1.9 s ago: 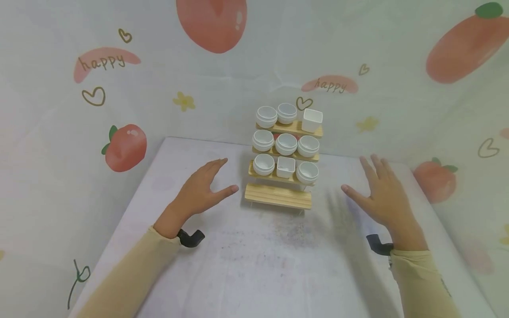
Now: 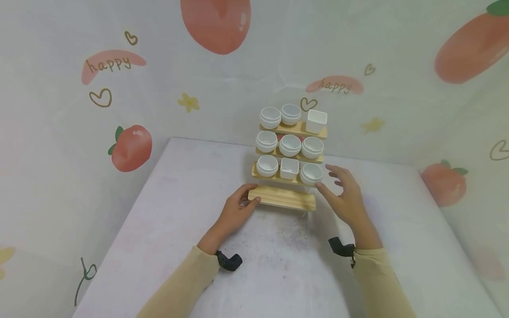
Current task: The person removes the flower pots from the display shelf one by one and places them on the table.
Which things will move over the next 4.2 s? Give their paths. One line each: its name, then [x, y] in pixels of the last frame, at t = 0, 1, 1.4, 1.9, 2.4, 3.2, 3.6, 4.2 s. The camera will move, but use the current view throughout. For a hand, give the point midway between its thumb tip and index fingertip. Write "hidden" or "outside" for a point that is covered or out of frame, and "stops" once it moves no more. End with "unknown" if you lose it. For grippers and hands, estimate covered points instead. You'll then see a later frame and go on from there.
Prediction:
round white flower pot: [311, 174] [311, 173] [311, 173] [318, 176] [329, 176] [347, 180] [354, 185] [360, 194]
right hand: [321, 175] [312, 173] [311, 172] [318, 174] [330, 176] [348, 180] [356, 185] [362, 193]

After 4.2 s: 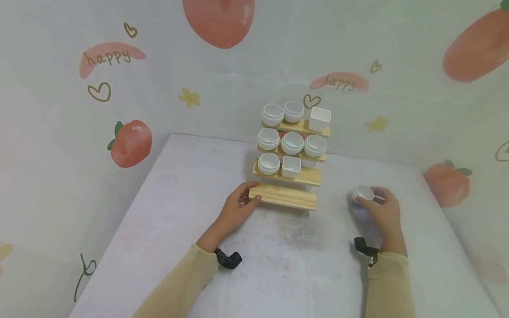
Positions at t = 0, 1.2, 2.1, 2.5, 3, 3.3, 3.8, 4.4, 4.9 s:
right hand: [364, 193] [367, 196] [366, 181] [359, 172] [350, 161] [346, 158] [335, 154] [326, 150] [322, 146]

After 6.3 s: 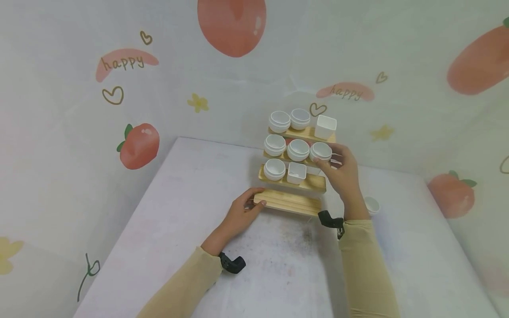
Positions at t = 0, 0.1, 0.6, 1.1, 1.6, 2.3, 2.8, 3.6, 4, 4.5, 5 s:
round white flower pot: [321, 153] [321, 153] [322, 154] [325, 155] [329, 155] [332, 157] [337, 160] [344, 168] [345, 172] [342, 179] [341, 185]
right hand: [320, 152] [320, 152] [322, 152] [325, 153] [328, 155] [333, 158] [338, 160] [345, 168] [345, 173] [344, 179] [343, 186]

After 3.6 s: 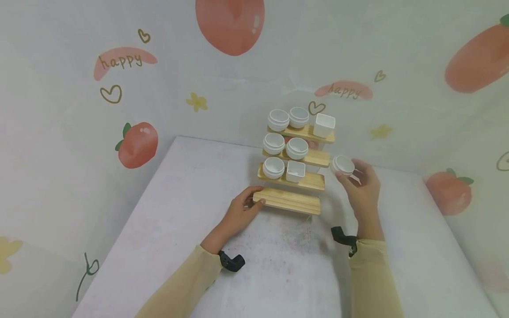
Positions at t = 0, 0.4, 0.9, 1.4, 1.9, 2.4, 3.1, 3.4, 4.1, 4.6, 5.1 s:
round white flower pot: [343, 166] [344, 171] [342, 178] [341, 184] [339, 187] [336, 189] [333, 190] stops
right hand: [344, 167] [344, 171] [342, 178] [342, 184] [338, 189] [336, 191] [334, 192] [333, 193] [333, 193] [333, 192] [337, 188]

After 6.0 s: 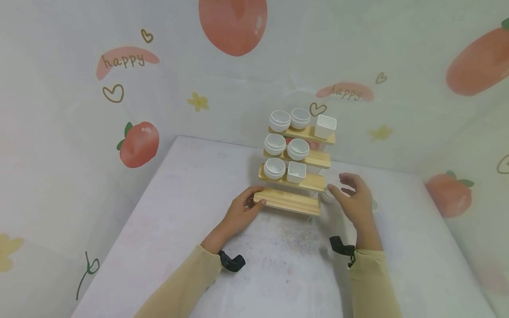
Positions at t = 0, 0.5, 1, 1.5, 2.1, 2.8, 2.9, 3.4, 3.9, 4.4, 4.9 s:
square white flower pot: [297, 172] [297, 172] [297, 172] [297, 172] [297, 171] [297, 172] [297, 172] [297, 172] [299, 172] [303, 174] [308, 177]
right hand: [334, 180] [326, 178] [317, 175] [305, 172] [299, 173] [298, 171] [297, 172] [297, 172] [300, 173] [302, 175] [311, 178]

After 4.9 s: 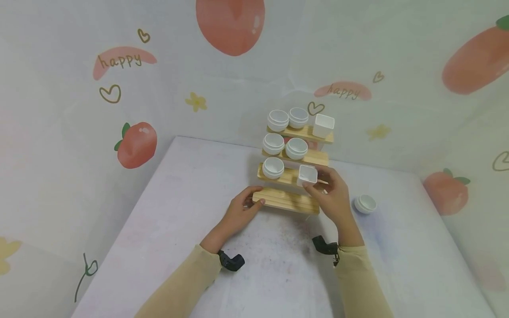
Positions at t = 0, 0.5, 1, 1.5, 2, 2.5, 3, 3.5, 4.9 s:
square white flower pot: [307, 176] [313, 179] [319, 181] [327, 184] [335, 186] [343, 190] [340, 197] [336, 205] [332, 211]
right hand: [309, 177] [314, 180] [321, 182] [329, 185] [337, 187] [344, 191] [342, 200] [338, 206] [333, 212]

